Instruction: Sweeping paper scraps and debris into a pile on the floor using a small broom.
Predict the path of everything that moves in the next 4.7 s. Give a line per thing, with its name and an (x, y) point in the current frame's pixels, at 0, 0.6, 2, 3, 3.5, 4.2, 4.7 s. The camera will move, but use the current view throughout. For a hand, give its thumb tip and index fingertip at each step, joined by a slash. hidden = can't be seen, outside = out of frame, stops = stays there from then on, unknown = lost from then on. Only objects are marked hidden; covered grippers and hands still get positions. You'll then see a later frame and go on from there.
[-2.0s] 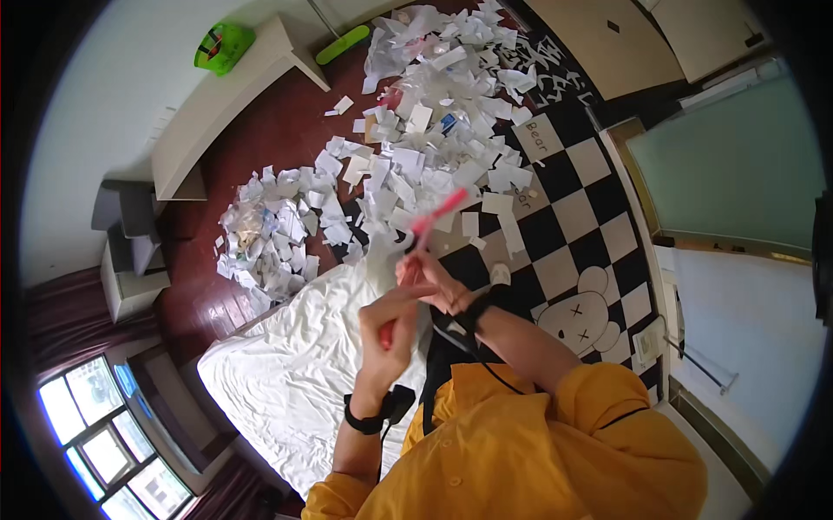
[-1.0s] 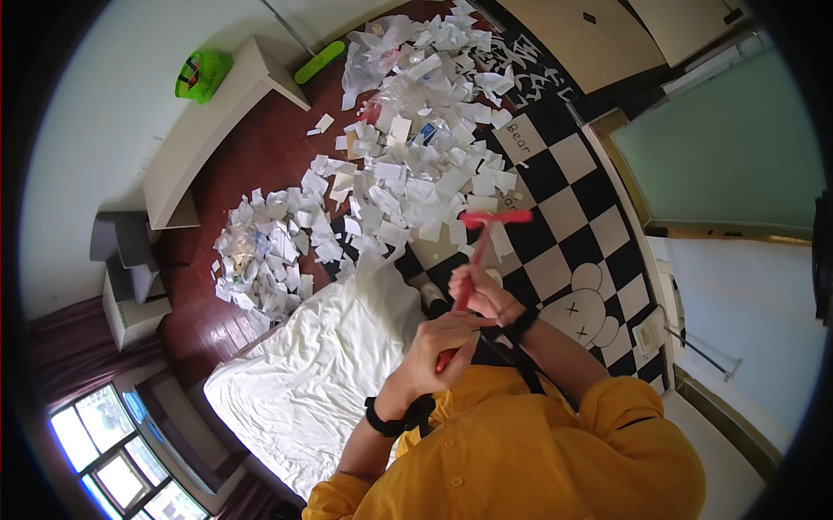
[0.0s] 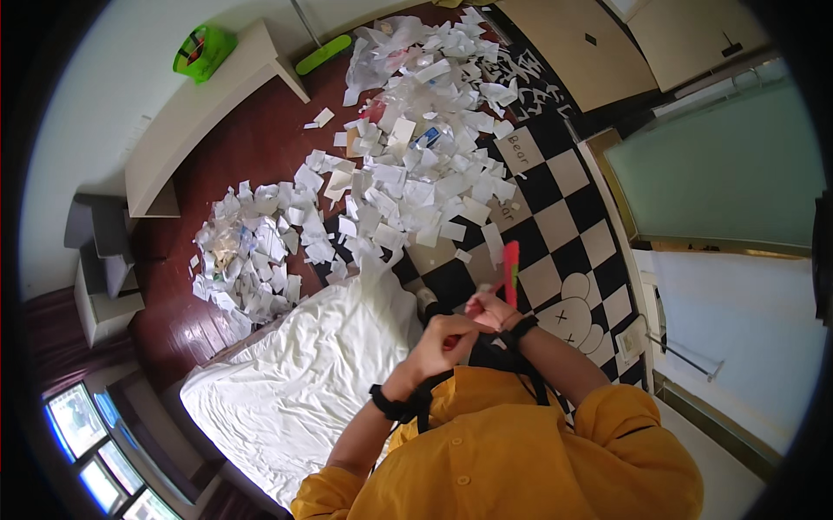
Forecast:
red broom: (496, 286) (292, 244) (470, 111) (539, 183) (361, 144) (540, 128) (468, 78)
left hand: (471, 335)/(480, 336) (423, 360)/(405, 374) (564, 150)/(567, 168) (526, 190)/(525, 198) (411, 170)/(397, 190) (527, 133)/(522, 141) (538, 79)/(535, 82)
right hand: (469, 298)/(472, 301) (297, 268)/(316, 267) (419, 162)/(428, 163) (509, 215)/(509, 219) (349, 191)/(360, 190) (502, 165)/(506, 162) (425, 130)/(435, 129)

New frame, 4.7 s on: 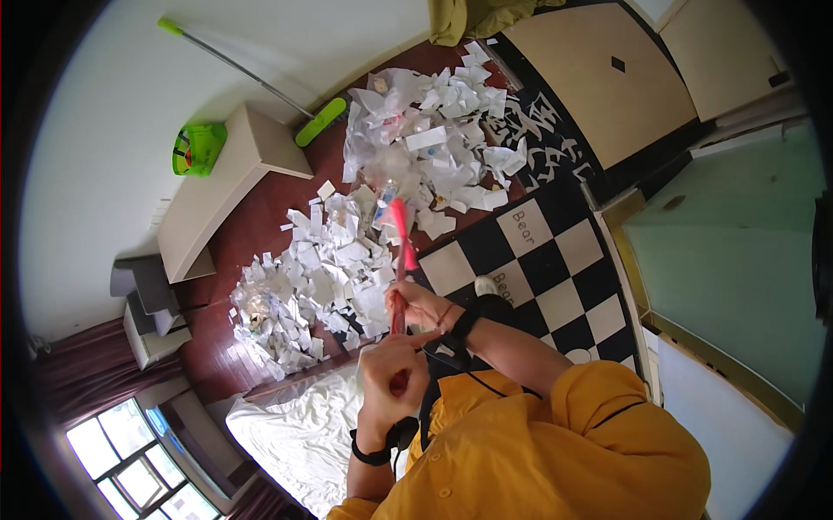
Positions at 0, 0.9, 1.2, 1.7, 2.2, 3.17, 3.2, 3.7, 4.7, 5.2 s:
red broom: (401, 269) (434, 273) (380, 308) (425, 382) (370, 381) (408, 426) (410, 428) (348, 379) (338, 356) (294, 347)
left hand: (422, 356)/(410, 373) (463, 357)/(444, 377) (419, 427)/(400, 443) (412, 461)/(414, 471) (431, 493)/(430, 502) (446, 491)/(448, 503) (443, 490)/(447, 502) (340, 412)/(353, 427) (316, 398)/(326, 418) (302, 423)/(305, 446)
right hand: (383, 291)/(391, 291) (417, 294)/(424, 294) (375, 336)/(380, 338) (433, 386)/(437, 386) (388, 367)/(393, 367) (427, 394)/(435, 397) (431, 399)/(438, 402) (373, 352)/(383, 359) (386, 349)/(390, 352) (344, 349)/(349, 348)

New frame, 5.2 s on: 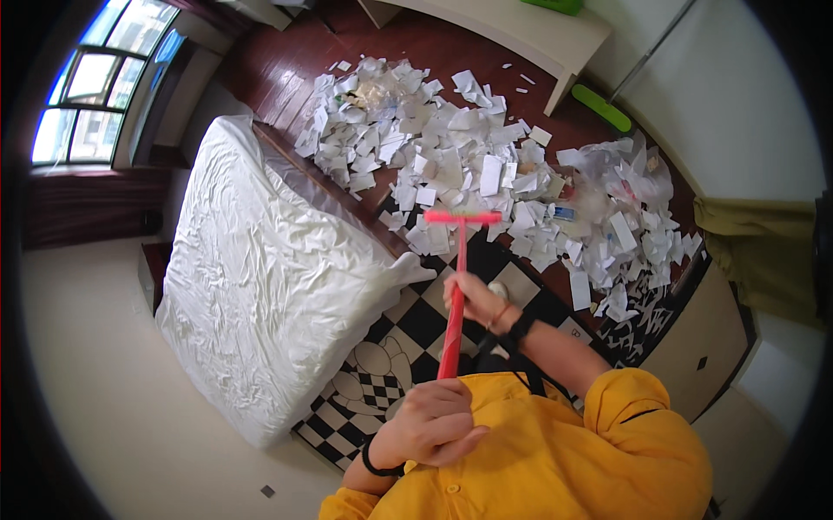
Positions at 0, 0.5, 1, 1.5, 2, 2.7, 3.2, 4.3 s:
red broom: (461, 260) (496, 238) (465, 288) (400, 232) (382, 257) (371, 259) (366, 234) (381, 240)
left hand: (488, 423)/(449, 435) (542, 373)/(513, 384) (482, 378)/(462, 395) (374, 341)/(380, 362) (351, 334)/(332, 350) (328, 344)/(310, 355) (377, 316)/(348, 334) (393, 292)/(362, 312)
right hand: (448, 281)/(454, 289) (476, 250)/(482, 261) (446, 306)/(449, 308) (393, 248)/(396, 255) (398, 273)/(399, 276) (407, 277)/(410, 277) (404, 249)/(413, 249) (410, 254)/(422, 253)

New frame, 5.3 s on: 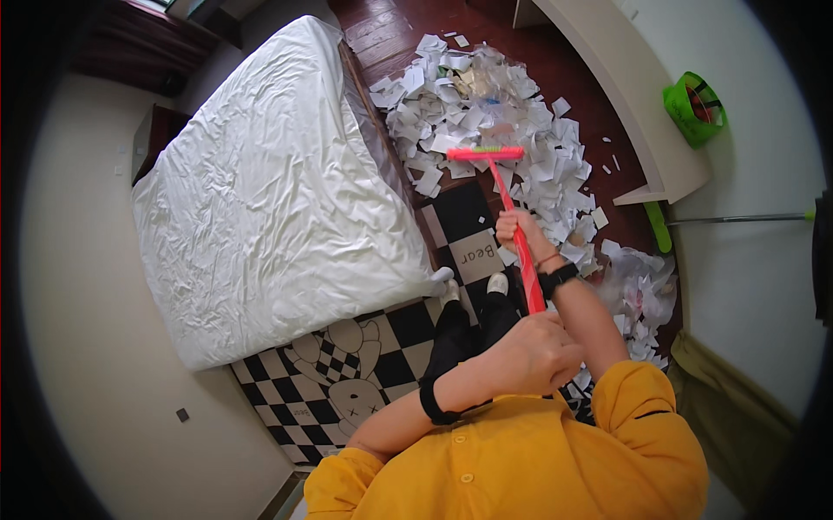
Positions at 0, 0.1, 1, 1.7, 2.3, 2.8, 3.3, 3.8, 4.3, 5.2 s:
red broom: (508, 205) (501, 227) (479, 228) (524, 212) (561, 351) (582, 262) (607, 263) (577, 278) (570, 215) (574, 259)
left hand: (575, 362)/(556, 368) (583, 381)/(555, 390) (543, 338)/(505, 354) (550, 391)/(508, 385) (563, 388)/(558, 381) (585, 344)/(571, 346) (611, 404)/(594, 400) (607, 353)/(587, 350) (615, 368)/(595, 364) (574, 306)/(560, 292)
right hand: (500, 209)/(516, 220) (496, 235)/(512, 244) (474, 238)/(483, 249) (494, 224)/(504, 234) (537, 341)/(539, 342) (538, 254)/(538, 262) (570, 269)/(568, 283) (558, 268)/(563, 277) (541, 210)/(550, 218) (549, 259)/(552, 269)

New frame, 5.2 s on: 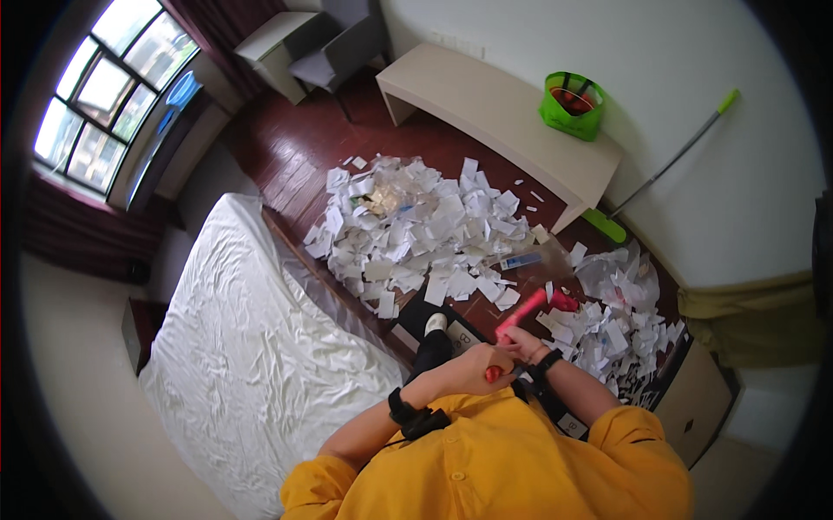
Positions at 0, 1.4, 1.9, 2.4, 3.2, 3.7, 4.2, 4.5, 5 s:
red broom: (510, 330) (596, 429) (599, 382) (629, 434) (612, 414) (577, 488) (635, 441) (655, 457) outside
left hand: (511, 379)/(492, 376) (585, 437)/(580, 430) (604, 420)/(597, 420) (650, 458)/(635, 454) (626, 446)/(624, 441) (596, 479)/(601, 474) (649, 457)/(654, 450) (662, 480)/(671, 471) outside/(611, 516)
right hand: (500, 333)/(506, 340) (567, 409)/(571, 417) (553, 347)/(554, 357) (591, 390)/(590, 395) (575, 371)/(576, 373) (560, 448)/(557, 454) (613, 403)/(609, 410) (633, 423)/(628, 434) (565, 497)/(558, 504)

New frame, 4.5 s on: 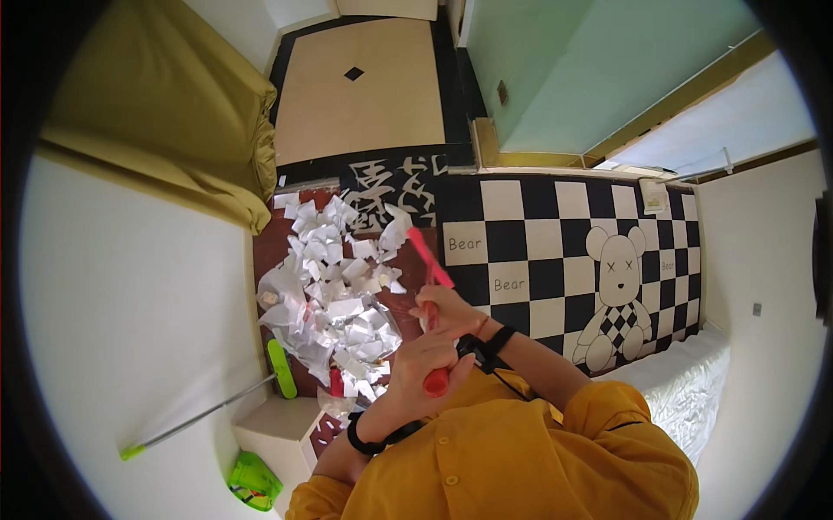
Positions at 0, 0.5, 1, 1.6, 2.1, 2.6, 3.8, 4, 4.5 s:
red broom: (431, 282) (566, 213) (525, 183) (440, 178) (396, 182) (324, 276) (266, 230) (269, 168) (265, 167)
left hand: (464, 355)/(443, 370) (556, 251)/(543, 252) (541, 204)/(529, 211) (502, 207)/(492, 227) (435, 206)/(423, 222) (397, 238)/(383, 239) (281, 178)/(275, 197) (281, 145)/(277, 165) (271, 161)/(272, 166)
right hand: (413, 316)/(428, 307) (535, 239)/(547, 238) (495, 227)/(503, 222) (437, 235)/(443, 226) (415, 217)/(420, 206) (369, 288)/(371, 275) (325, 252)/(322, 241) (318, 190)/(317, 178) (299, 184)/(296, 178)

